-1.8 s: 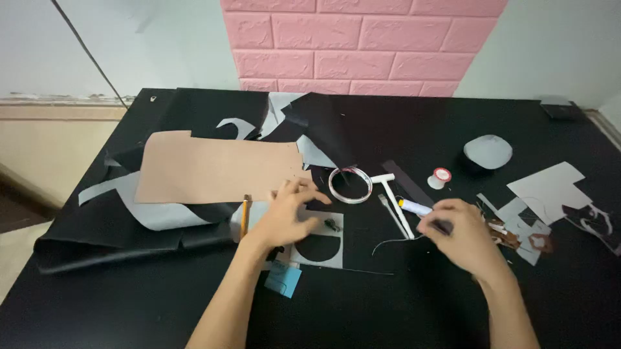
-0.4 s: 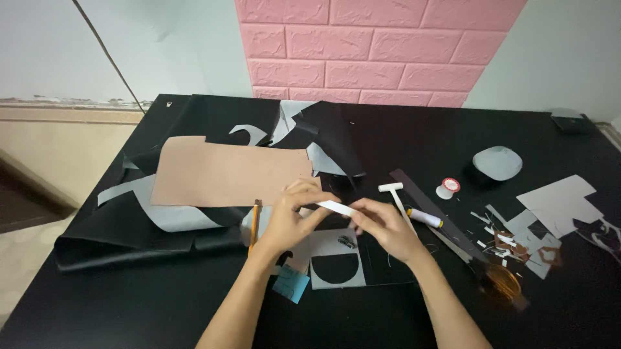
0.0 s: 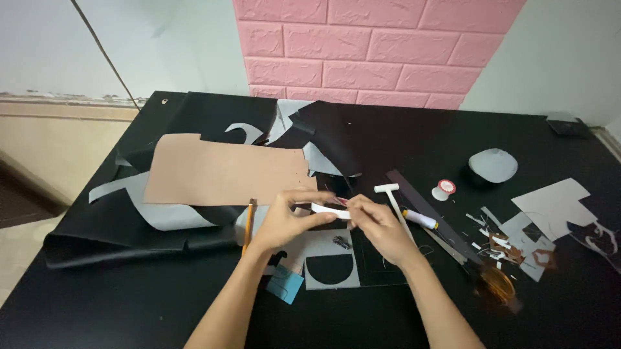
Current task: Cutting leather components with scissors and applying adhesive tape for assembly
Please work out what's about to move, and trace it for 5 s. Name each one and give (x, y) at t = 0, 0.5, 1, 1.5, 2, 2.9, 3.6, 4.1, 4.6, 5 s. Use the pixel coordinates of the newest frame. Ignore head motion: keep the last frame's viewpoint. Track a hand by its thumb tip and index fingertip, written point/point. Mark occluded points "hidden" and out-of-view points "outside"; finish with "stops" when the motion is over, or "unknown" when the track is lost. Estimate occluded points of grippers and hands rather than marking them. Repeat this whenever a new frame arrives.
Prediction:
roll of white double-sided tape: (332, 208) (342, 211) (335, 208) (337, 198) (346, 186) (345, 187) (339, 186) (328, 205) stops
scissors with amber handles: (473, 269) (473, 269) (473, 269) (473, 269) (473, 269) (473, 269) (473, 269) (472, 264) (475, 269) (489, 244)
left hand: (336, 220)/(337, 197) (331, 218)/(339, 203) (338, 224)/(340, 211) (340, 211)/(328, 195) (335, 200)/(331, 196) (333, 197)/(327, 194) (343, 202)/(341, 190) (334, 199)/(324, 190) (330, 202)/(334, 187) (332, 213)/(338, 189)
right hand: (349, 208)/(354, 226) (369, 200)/(377, 218) (347, 208)/(360, 227) (346, 204)/(343, 217) (340, 211)/(333, 205) (335, 210)/(328, 202) (344, 199)/(332, 199) (472, 279)/(465, 248) (493, 289)/(480, 265) (498, 267)/(490, 234)

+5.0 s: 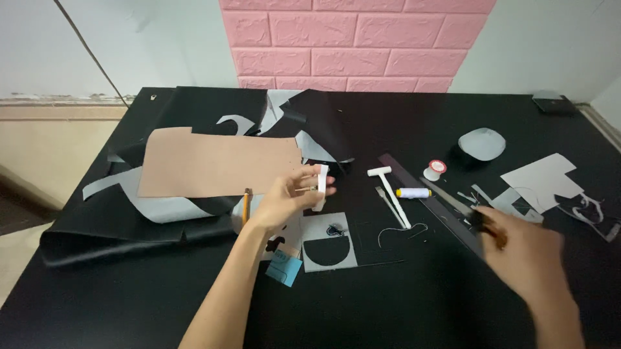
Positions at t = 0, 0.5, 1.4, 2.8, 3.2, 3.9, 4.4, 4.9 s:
roll of white double-sided tape: (321, 188) (318, 189) (313, 180) (301, 179) stops
scissors with amber handles: (475, 217) (385, 200) (385, 186) (368, 188) stops
small black stitched leather piece: (335, 231) (335, 231) (335, 231) (349, 195) (338, 195) (345, 191) stops
short white tape strip with paper backing: hidden hidden hidden (336, 175) (326, 168) (336, 185) (346, 193) (345, 193)
left hand: (324, 195)/(328, 172) (325, 198)/(331, 172) (315, 189)/(317, 161) (344, 195)/(340, 174) (339, 194)/(330, 169) (336, 185)/(338, 178) (346, 193)/(338, 169) (345, 193)/(337, 175)
right hand: (485, 239)/(477, 209) (403, 223)/(383, 194) (396, 210)/(388, 177) (354, 200)/(352, 186) (338, 201)/(339, 187) (347, 202)/(349, 180) (351, 201)/(350, 177) (347, 201)/(347, 180)

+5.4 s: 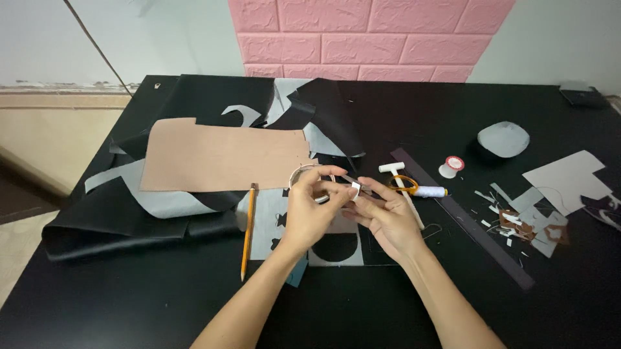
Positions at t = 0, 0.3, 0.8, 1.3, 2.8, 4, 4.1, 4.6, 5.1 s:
small black stitched leather piece: (356, 193) (354, 192) (346, 193) (346, 206) (354, 191) (369, 196) stops
short white tape strip with paper backing: (355, 191) (354, 190) (346, 192) (346, 206) (353, 189) hidden hidden hidden hidden
left hand: (356, 193)/(348, 173) (355, 193)/(344, 175) (351, 192)/(350, 183) (354, 198)/(353, 199) (346, 180)/(353, 182) (362, 203)/(368, 198) (362, 204)/(368, 198) (362, 209)/(366, 197) (361, 210)/(367, 197)
right hand: (356, 200)/(356, 177) (353, 202)/(353, 180) (361, 197)/(360, 172) (340, 213)/(336, 207) (354, 197)/(353, 188) (372, 196)/(371, 191) (373, 195)/(371, 191) (372, 197)/(370, 193) (367, 194)/(364, 193)

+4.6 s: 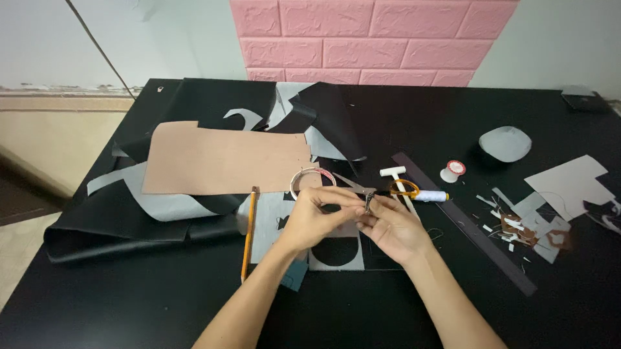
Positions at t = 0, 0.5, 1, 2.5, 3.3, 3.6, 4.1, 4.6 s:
small black stitched leather piece: (369, 203) (368, 203) (367, 202) (366, 200) (362, 198) (357, 194) stops
short white tape strip with paper backing: hidden hidden hidden (364, 199) (360, 198) (354, 191) stops
left hand: (363, 214)/(367, 203) (362, 215)/(368, 202) (362, 216)/(370, 204) (364, 213)/(364, 203) (363, 208)/(361, 192) (362, 201)/(359, 184) (349, 187)/(351, 187) (349, 184)/(350, 185)
right hand: (373, 202)/(371, 198) (367, 199)/(365, 198) (366, 197)/(361, 196) (367, 197)/(359, 195) (366, 198)/(354, 197) (364, 200)/(356, 191) (360, 205)/(355, 192) (360, 206)/(355, 190)

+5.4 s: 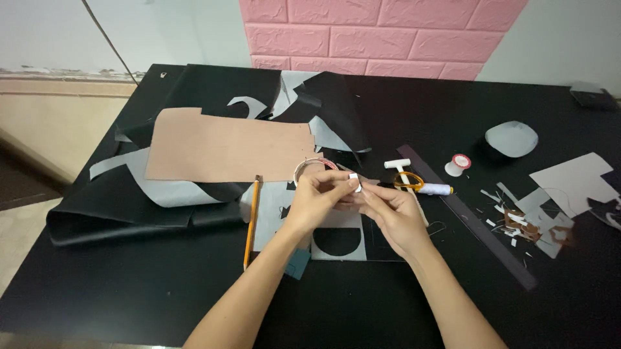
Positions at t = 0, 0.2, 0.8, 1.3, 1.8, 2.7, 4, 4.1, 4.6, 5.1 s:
left hand: (363, 185)/(362, 176) (360, 183)/(358, 175) (359, 181)/(357, 176) (361, 184)/(360, 177) (360, 182)/(358, 177) (358, 183)/(357, 179) (354, 193)/(357, 187) stops

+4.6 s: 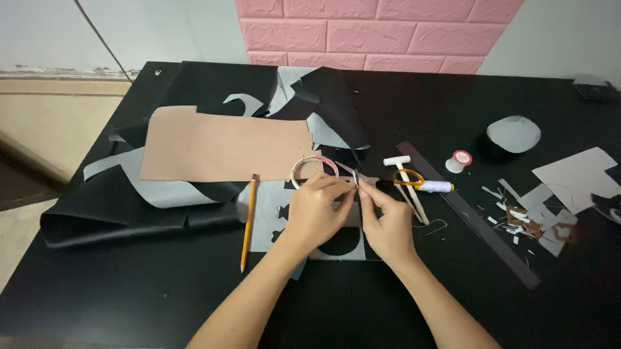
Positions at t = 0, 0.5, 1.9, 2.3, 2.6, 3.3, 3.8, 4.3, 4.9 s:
small black stitched leather piece: (357, 180) (355, 180) (347, 190) (351, 189) (351, 190) (355, 192) (348, 186) (354, 178) (363, 184)
short white tape strip with paper backing: (355, 177) (353, 177) (333, 161) (352, 174) (357, 180) (362, 188) (486, 192) stops
left hand: (351, 192)/(356, 188) (350, 194)/(353, 191) (327, 168)/(330, 168) (346, 177)/(349, 174) (348, 188)/(356, 182) (354, 195)/(359, 191) (348, 177)/(348, 182) (351, 174)/(345, 166) (355, 178)/(362, 173)
right hand: (362, 194)/(357, 178) (362, 196)/(355, 179) (351, 198)/(346, 185) (357, 196)/(350, 185) (352, 195)/(347, 186) (362, 189)/(360, 183) (536, 177)/(536, 173) (366, 187)/(367, 175) (365, 192)/(369, 175)

